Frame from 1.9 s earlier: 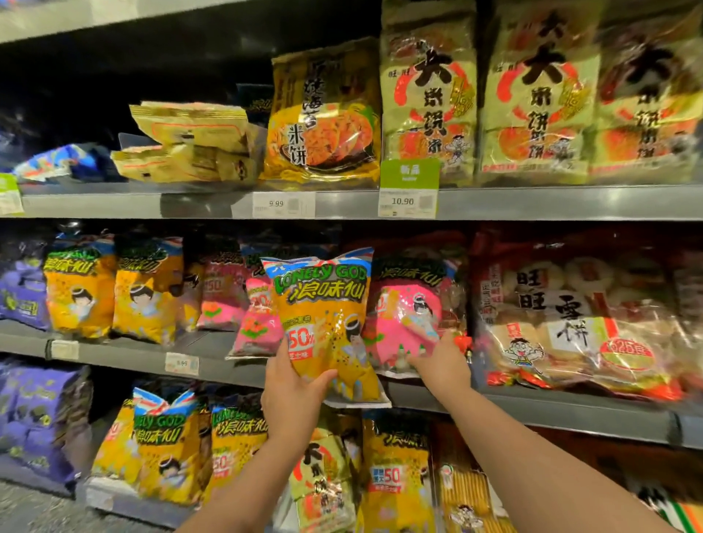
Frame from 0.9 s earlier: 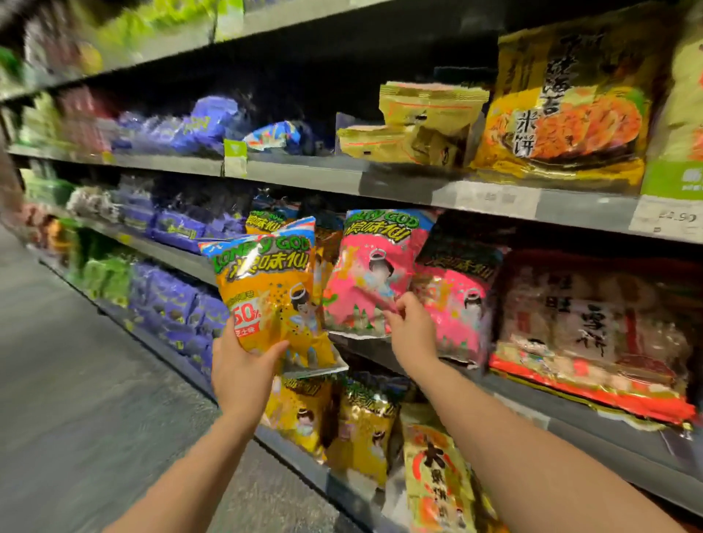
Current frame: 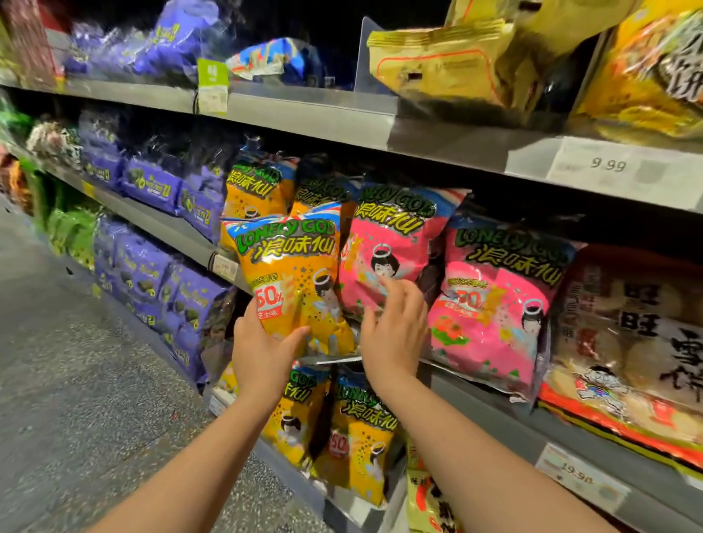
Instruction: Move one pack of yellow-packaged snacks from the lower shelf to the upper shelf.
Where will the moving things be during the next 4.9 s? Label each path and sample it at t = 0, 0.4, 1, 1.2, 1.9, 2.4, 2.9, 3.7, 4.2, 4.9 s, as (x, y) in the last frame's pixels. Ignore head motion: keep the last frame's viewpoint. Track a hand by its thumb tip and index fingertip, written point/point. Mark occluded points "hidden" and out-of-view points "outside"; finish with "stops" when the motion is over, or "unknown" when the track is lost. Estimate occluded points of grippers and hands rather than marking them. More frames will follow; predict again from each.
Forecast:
yellow Lonely God snack bag: (294, 286) (293, 284) (294, 291) (295, 312) (337, 517) (371, 525) (379, 512) (376, 482) outside outside
pink Lonely God snack bag: (390, 251) (392, 250) (394, 257) (396, 261) (394, 282) stops
pale yellow rice cracker pack: (428, 497) (428, 497) (428, 497) (428, 497) (428, 497) (428, 497) (439, 492) (438, 473) outside outside
left hand: (307, 326)/(265, 296) (304, 324)/(259, 294) (306, 334)/(267, 305) (304, 356)/(263, 323) outside/(297, 494) (372, 530)/(347, 500) (379, 521)/(359, 495) (371, 489)/(349, 467) outside outside/(402, 531)
right hand: (367, 311)/(379, 280) (365, 314)/(368, 265) (369, 316)/(382, 272) (362, 334)/(383, 287) outside/(389, 486) (405, 529)/(416, 499) outside/(494, 518) (474, 511)/(466, 509) outside outside

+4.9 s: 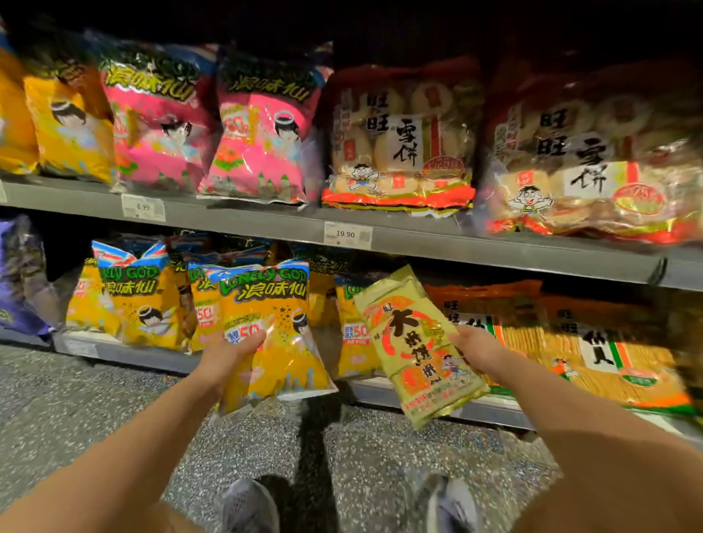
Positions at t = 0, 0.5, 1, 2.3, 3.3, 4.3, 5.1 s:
yellow Lonely God snack bag: (267, 333) (305, 301) (309, 307) (308, 299) stops
pale yellow rice cracker pack: (417, 346) (416, 328) (423, 328) (492, 331) (477, 334) (486, 346) outside
yellow Lonely God snack bag: (357, 326) (357, 326) (357, 326) (381, 304) (386, 307) (402, 323) (402, 323)
left hand: (269, 325)/(251, 331) (293, 309)/(285, 306) (298, 317)/(278, 291) (381, 327)/(337, 299) (398, 353)/(362, 328) (439, 326)/(424, 324) (614, 276)/(565, 175)
right hand: (450, 336)/(444, 350) (447, 333)/(445, 345) (457, 333)/(452, 342) (518, 345)/(508, 353) (504, 359)/(501, 366) (517, 363)/(522, 371) (697, 285)/(659, 295)

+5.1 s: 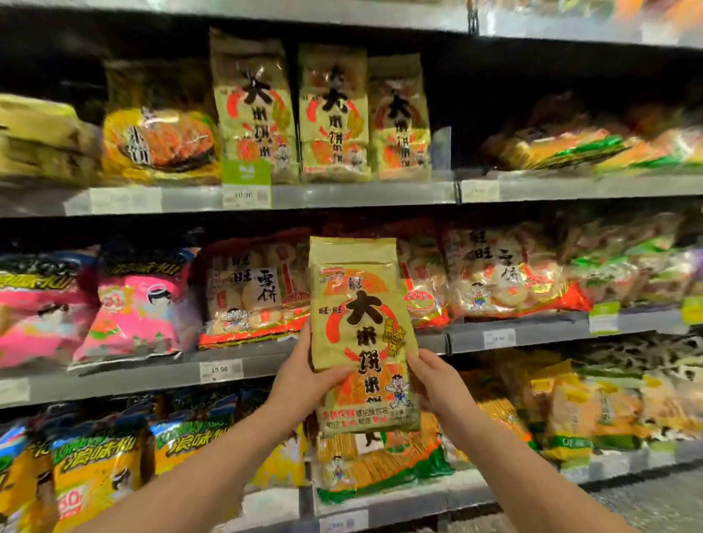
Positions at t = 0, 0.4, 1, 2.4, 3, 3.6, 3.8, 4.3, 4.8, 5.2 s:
pale yellow rice cracker pack: (364, 335) (381, 181) (407, 109) stops
pale yellow rice cracker pack: (35, 121) (35, 121) (35, 121) (35, 121) (35, 121) (39, 124) (38, 131) outside outside (37, 144)
pale yellow rice cracker pack: (42, 160) (42, 160) (42, 160) (42, 160) (42, 160) (42, 160) (42, 160) outside (13, 209) (5, 200)
left hand: (354, 361)/(321, 308) (373, 203)/(348, 173) (397, 157)/(378, 119) (268, 176)/(267, 195) outside outside outside outside outside (4, 207)/(15, 209)
right hand: (403, 355)/(390, 365) (378, 248)/(421, 185) (406, 167)/(432, 128) (335, 162)/(328, 164) (100, 143)/(117, 151) (25, 86)/(55, 151) (36, 90)/(32, 139) (9, 142)/(25, 147) (46, 170)/(60, 159) (78, 182)/(89, 171)

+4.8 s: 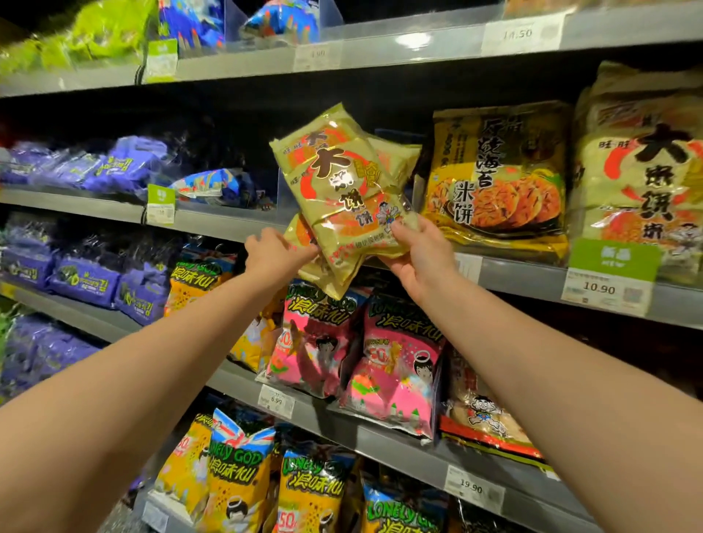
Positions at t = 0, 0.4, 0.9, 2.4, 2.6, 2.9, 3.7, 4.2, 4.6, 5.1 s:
pale yellow rice cracker pack: (342, 189) (374, 194) (489, 205) outside outside outside outside outside outside outside
pale yellow rice cracker pack: (330, 247) (331, 238) (381, 244) outside outside outside outside outside outside outside
left hand: (317, 247)/(282, 239) (340, 256)/(343, 256) (377, 268)/(364, 255) outside outside outside outside outside outside outside
right hand: (388, 228)/(396, 215) (412, 243)/(418, 231) (537, 281)/(541, 263) outside outside outside outside outside outside outside

